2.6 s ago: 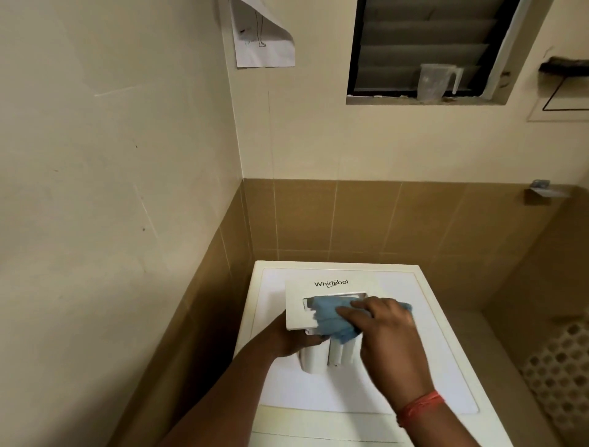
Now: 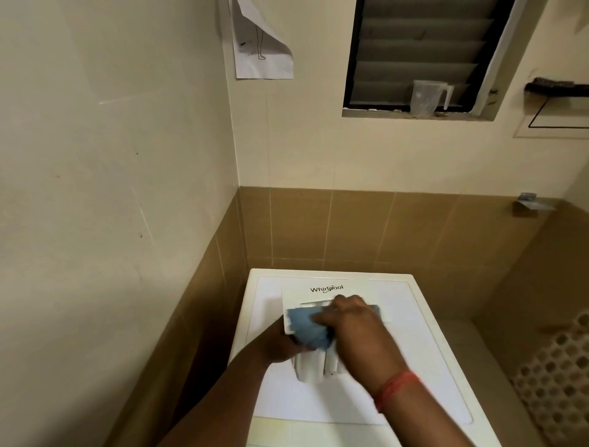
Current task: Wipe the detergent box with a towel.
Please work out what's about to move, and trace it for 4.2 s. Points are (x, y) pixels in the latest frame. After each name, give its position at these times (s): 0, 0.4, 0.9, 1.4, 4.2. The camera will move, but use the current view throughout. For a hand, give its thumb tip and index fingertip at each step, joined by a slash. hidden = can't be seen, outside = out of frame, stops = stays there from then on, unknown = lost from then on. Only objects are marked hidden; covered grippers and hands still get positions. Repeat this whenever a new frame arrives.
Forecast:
white plastic detergent drawer: (318, 341) (320, 344) (329, 338) stops
blue cloth towel: (312, 326) (304, 332) (355, 302) (357, 314) (321, 319)
left hand: (326, 340)/(326, 318) (308, 328)/(315, 316) (326, 348)/(324, 319) (313, 356)/(318, 326) (331, 348)/(331, 314)
right hand: (333, 341)/(312, 328) (323, 353)/(305, 335) (373, 302)/(355, 294) (381, 324)/(359, 301) (329, 325)/(323, 323)

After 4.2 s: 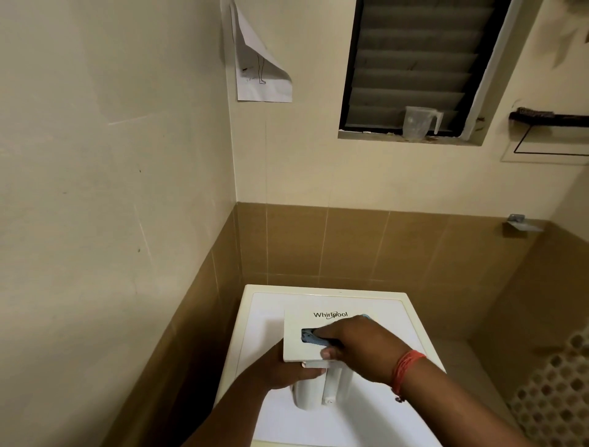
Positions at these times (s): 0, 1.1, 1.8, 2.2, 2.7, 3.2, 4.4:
white plastic detergent drawer: (322, 359) (329, 364) (334, 352) (342, 390) (330, 399) (306, 391) (338, 419)
blue cloth towel: (315, 336) (336, 341) (406, 353) (411, 398) (390, 401) (322, 367) (299, 398)
left hand: (325, 367)/(326, 332) (327, 373)/(326, 340) (336, 357)/(310, 340) (342, 384)/(312, 386) (323, 407)/(319, 432) (300, 389)/(297, 409) (290, 348)/(296, 357)
right hand: (323, 343)/(317, 341) (360, 345)/(336, 337) (420, 355)/(407, 339) (411, 403)/(415, 393) (400, 403)/(399, 395) (335, 370)/(323, 351) (303, 425)/(289, 406)

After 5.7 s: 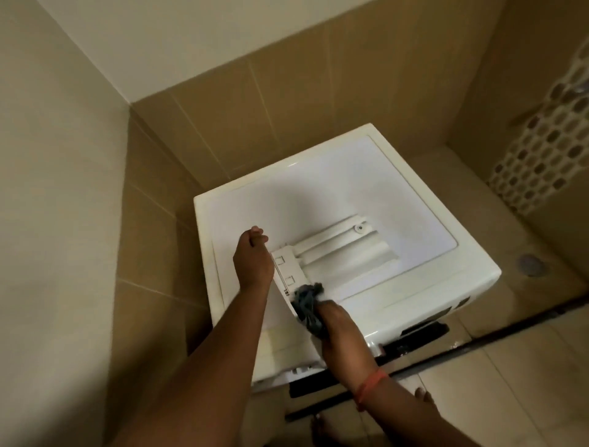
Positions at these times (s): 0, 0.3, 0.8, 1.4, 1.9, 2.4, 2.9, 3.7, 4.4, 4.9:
white plastic detergent drawer: (327, 263) (328, 265) (327, 264) (327, 265) (327, 255) (333, 249) (324, 248) (331, 247) (319, 251) (326, 248)
blue cloth towel: (308, 307) (301, 309) (297, 310) (298, 317) (300, 301) (273, 247) (314, 266) (314, 250) (320, 262) (324, 256)
left hand: (253, 231)/(263, 231) (255, 231)/(263, 233) (256, 234)/(247, 234) (255, 234)/(246, 234) (252, 236)/(247, 236) (251, 233)/(268, 234) (246, 231)/(247, 233) (278, 221)/(245, 217) stops
right hand: (328, 334)/(305, 308) (322, 336)/(301, 310) (313, 327)/(299, 312) (307, 332)/(297, 320) (299, 317)/(290, 295) (271, 251)/(266, 242) (344, 267)/(312, 257) (347, 264)/(316, 251) (339, 255)/(319, 235) (336, 262)/(320, 242)

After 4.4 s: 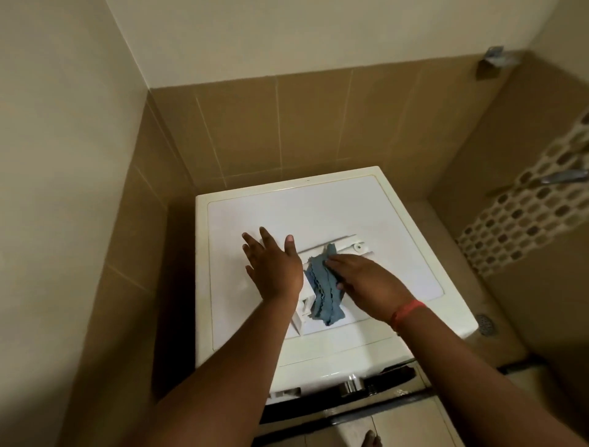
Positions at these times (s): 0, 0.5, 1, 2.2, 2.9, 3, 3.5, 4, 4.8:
blue cloth towel: (324, 286) (327, 280) (331, 279) (326, 269) (321, 265) (326, 267) (340, 257) (352, 255) (332, 287)
left hand: (289, 237)/(260, 227) (292, 238)/(257, 229) (295, 238)/(257, 228) (297, 238)/(260, 230) (295, 239)/(260, 230) (295, 239)/(261, 231) (295, 238)/(259, 231) (296, 239)/(260, 231) (319, 244)/(296, 235)
right hand: (343, 282)/(328, 259) (339, 289)/(325, 266) (341, 311)/(326, 272) (341, 300)/(321, 266) (328, 307)/(309, 270) (330, 308)/(321, 267) (348, 296)/(334, 262) (353, 288)/(347, 256) (313, 319)/(338, 282)

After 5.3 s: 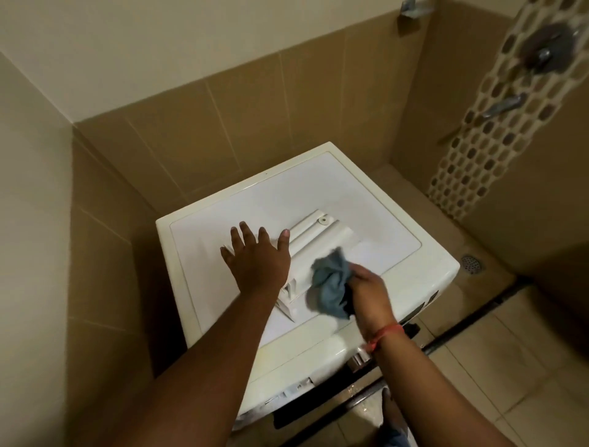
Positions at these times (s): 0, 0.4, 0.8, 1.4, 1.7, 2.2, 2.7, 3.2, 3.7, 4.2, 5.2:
white plastic detergent drawer: (306, 251) (307, 250) (313, 257) (306, 261) (307, 259) (306, 263) (305, 261) (311, 257) stops
blue cloth towel: (332, 282) (328, 255) (338, 235) (305, 237) (292, 244) (306, 236) (297, 239) (334, 250) (332, 240) (300, 246) (294, 250)
left hand: (284, 233)/(259, 229) (284, 232)/(258, 222) (292, 234)/(263, 217) (273, 225)/(241, 214) (275, 223)/(242, 216) (270, 224)/(245, 218) (272, 225)/(243, 220) (272, 228)/(243, 218) (275, 227)/(243, 216) stops
right hand: (344, 280)/(331, 265) (326, 279)/(325, 267) (351, 235)/(338, 227) (315, 241)/(299, 240) (293, 250)/(289, 252) (308, 241)/(302, 242) (316, 245)/(297, 245) (345, 256)/(334, 250) (336, 244)/(324, 237) (285, 239)/(283, 248) (278, 241)/(274, 247)

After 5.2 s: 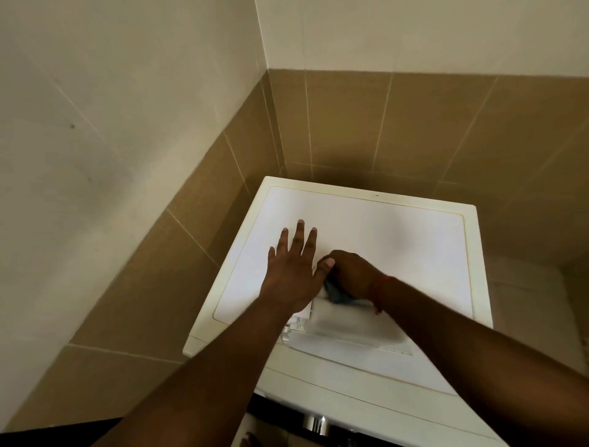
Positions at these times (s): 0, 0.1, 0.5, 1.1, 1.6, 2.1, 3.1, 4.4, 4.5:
blue cloth towel: (335, 288) (356, 290) (331, 287) (349, 290) (337, 291) (421, 305) (399, 282) (412, 297) (403, 292)
right hand: (326, 269)/(321, 270) (346, 273)/(341, 276) (324, 272)/(319, 274) (342, 277)/(334, 279) (321, 275)/(318, 279) (412, 290)/(392, 283) (389, 280)/(384, 284) (403, 273)/(393, 273) (396, 274)/(385, 272)

